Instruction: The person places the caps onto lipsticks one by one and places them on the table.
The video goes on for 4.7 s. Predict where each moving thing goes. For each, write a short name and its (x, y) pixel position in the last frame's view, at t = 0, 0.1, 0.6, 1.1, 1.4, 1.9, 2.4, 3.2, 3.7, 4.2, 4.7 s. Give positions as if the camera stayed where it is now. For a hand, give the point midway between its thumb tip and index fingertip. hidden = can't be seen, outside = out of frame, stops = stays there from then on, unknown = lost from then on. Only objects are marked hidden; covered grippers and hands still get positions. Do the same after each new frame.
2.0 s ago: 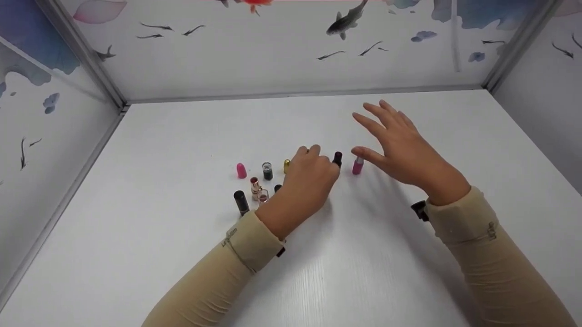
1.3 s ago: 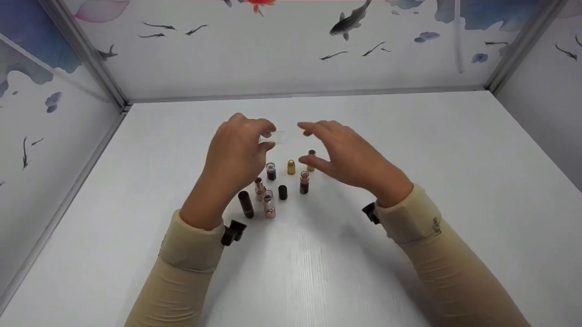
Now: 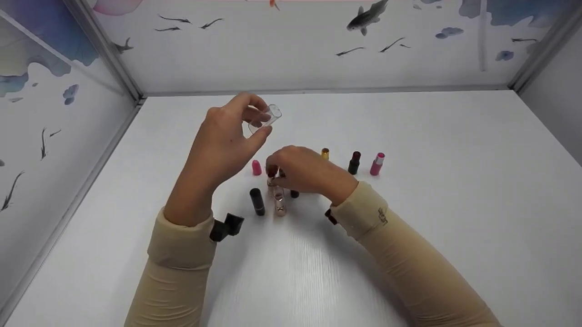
clear lipstick cap: (266, 118) (265, 118) (266, 115) (283, 122) (299, 132) (315, 147) (314, 147) (313, 148) (303, 142) (306, 128) (316, 136)
rose-gold lipstick: (272, 181) (272, 175) (300, 152) (346, 155) (344, 158) (341, 155) stops
left hand: (272, 122) (272, 122) (273, 122) (293, 126) (312, 131) (327, 149) (329, 151) (328, 153) (318, 143) (316, 132) (325, 144)
right hand: (276, 183) (277, 177) (305, 157) (348, 160) (344, 165) (337, 164) stops

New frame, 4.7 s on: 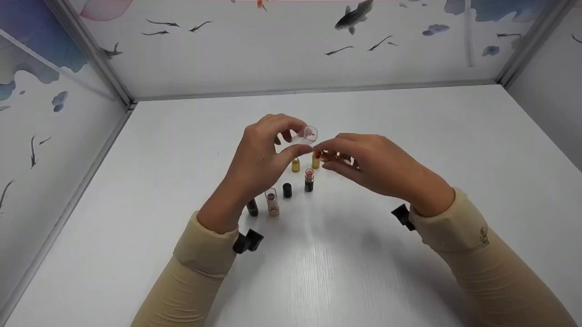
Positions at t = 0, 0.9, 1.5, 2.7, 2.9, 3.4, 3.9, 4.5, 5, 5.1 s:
clear lipstick cap: (305, 135) (306, 146) (310, 149) (306, 147) (305, 148) (306, 149) (309, 151) (303, 169) (292, 186) (293, 187)
rose-gold lipstick: (328, 156) (331, 153) (327, 153) (325, 150) (324, 151) (324, 152) (324, 157) (307, 181) (296, 196) (297, 197)
left hand: (314, 143) (318, 152) (322, 158) (322, 152) (322, 153) (323, 155) (327, 159) (311, 177) (301, 196) (301, 198)
right hand: (324, 164) (327, 163) (324, 161) (326, 155) (326, 156) (325, 158) (325, 163) (363, 125) (384, 127) (384, 127)

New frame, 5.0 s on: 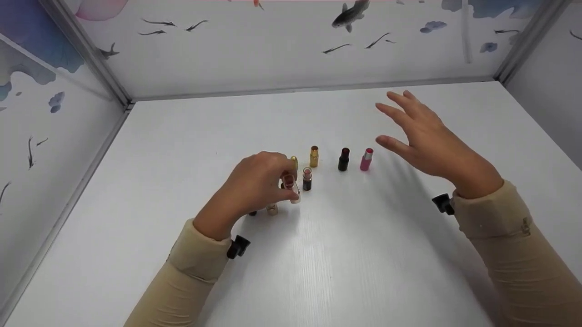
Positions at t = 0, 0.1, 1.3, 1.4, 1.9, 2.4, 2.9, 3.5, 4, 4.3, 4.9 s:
black lipstick cap: (284, 190) (284, 190) (284, 190) (284, 190) (284, 190) (284, 190) (284, 190) (284, 190) (284, 186) (282, 182) (278, 159)
left hand: (299, 194) (299, 196) (295, 203) (294, 203) (295, 202) (302, 191) (294, 180) (295, 184) (292, 186) (287, 181) (283, 160)

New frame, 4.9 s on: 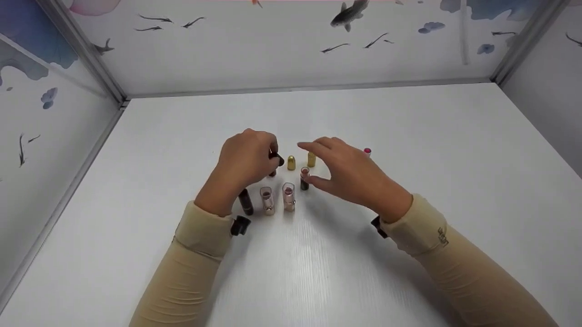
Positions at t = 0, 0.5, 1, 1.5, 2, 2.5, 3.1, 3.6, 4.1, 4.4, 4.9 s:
black lipstick cap: (276, 159) (277, 157) (282, 154) (284, 147) (294, 148) (299, 155) (297, 157) (299, 159) (290, 147) stops
black and copper lipstick: (305, 178) (305, 178) (305, 180) (314, 167) (313, 158) (313, 161) (311, 163) (315, 163) (311, 150) stops
left hand: (281, 160) (281, 159) (287, 155) (288, 149) (297, 150) (302, 156) (302, 158) (304, 162) (298, 153) (299, 151) (303, 149)
right hand: (307, 164) (310, 173) (310, 184) (317, 169) (315, 165) (311, 168) (309, 175) (304, 168) (313, 159) stops

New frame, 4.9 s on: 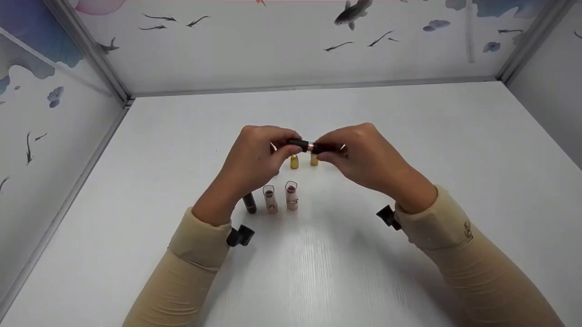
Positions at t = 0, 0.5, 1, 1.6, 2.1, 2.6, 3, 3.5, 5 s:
black lipstick cap: (298, 144) (302, 148) (303, 151) (310, 172) (308, 185) stops
black and copper lipstick: (318, 148) (318, 155) (314, 158) (319, 187) (309, 197) stops
left hand: (306, 148) (310, 151) (315, 157) (265, 120) unknown
right hand: (319, 157) (315, 165) (309, 165) (313, 183) (312, 194) (312, 195) (311, 198) (313, 199) (370, 166)

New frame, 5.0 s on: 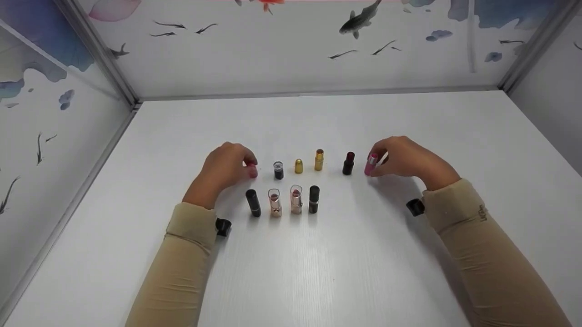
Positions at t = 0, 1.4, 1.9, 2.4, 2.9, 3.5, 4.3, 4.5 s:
pink lipstick cap: (252, 170) (251, 169) (250, 139) (261, 132) (284, 139) (305, 150) (312, 155) (313, 156)
pink lipstick: (371, 163) (381, 149) (371, 141) (358, 142) (346, 151) (339, 159) (336, 163) (335, 164)
left hand: (261, 170) (258, 165) (255, 138) (267, 131) (289, 140) (309, 150) (316, 156) (318, 158)
right hand: (373, 172) (383, 156) (375, 153) (362, 155) (352, 163) (345, 171) (341, 174) (341, 175)

